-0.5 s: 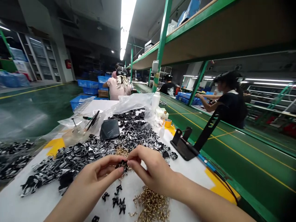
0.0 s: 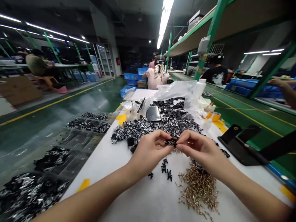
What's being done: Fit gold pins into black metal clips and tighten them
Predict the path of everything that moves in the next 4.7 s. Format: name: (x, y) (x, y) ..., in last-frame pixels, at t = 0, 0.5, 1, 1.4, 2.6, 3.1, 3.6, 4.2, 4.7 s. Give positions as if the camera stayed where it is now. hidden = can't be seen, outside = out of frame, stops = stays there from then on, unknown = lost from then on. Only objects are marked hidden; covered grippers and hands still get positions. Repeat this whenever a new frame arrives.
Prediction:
small black metal clip: (173, 142) (173, 143) (173, 143) (176, 143) hidden hidden (170, 136) (170, 137) (175, 140)
blue-handled electric tool: (275, 171) (275, 171) (275, 171) (275, 171) (275, 171) (275, 171) (275, 171) (275, 171) (290, 187)

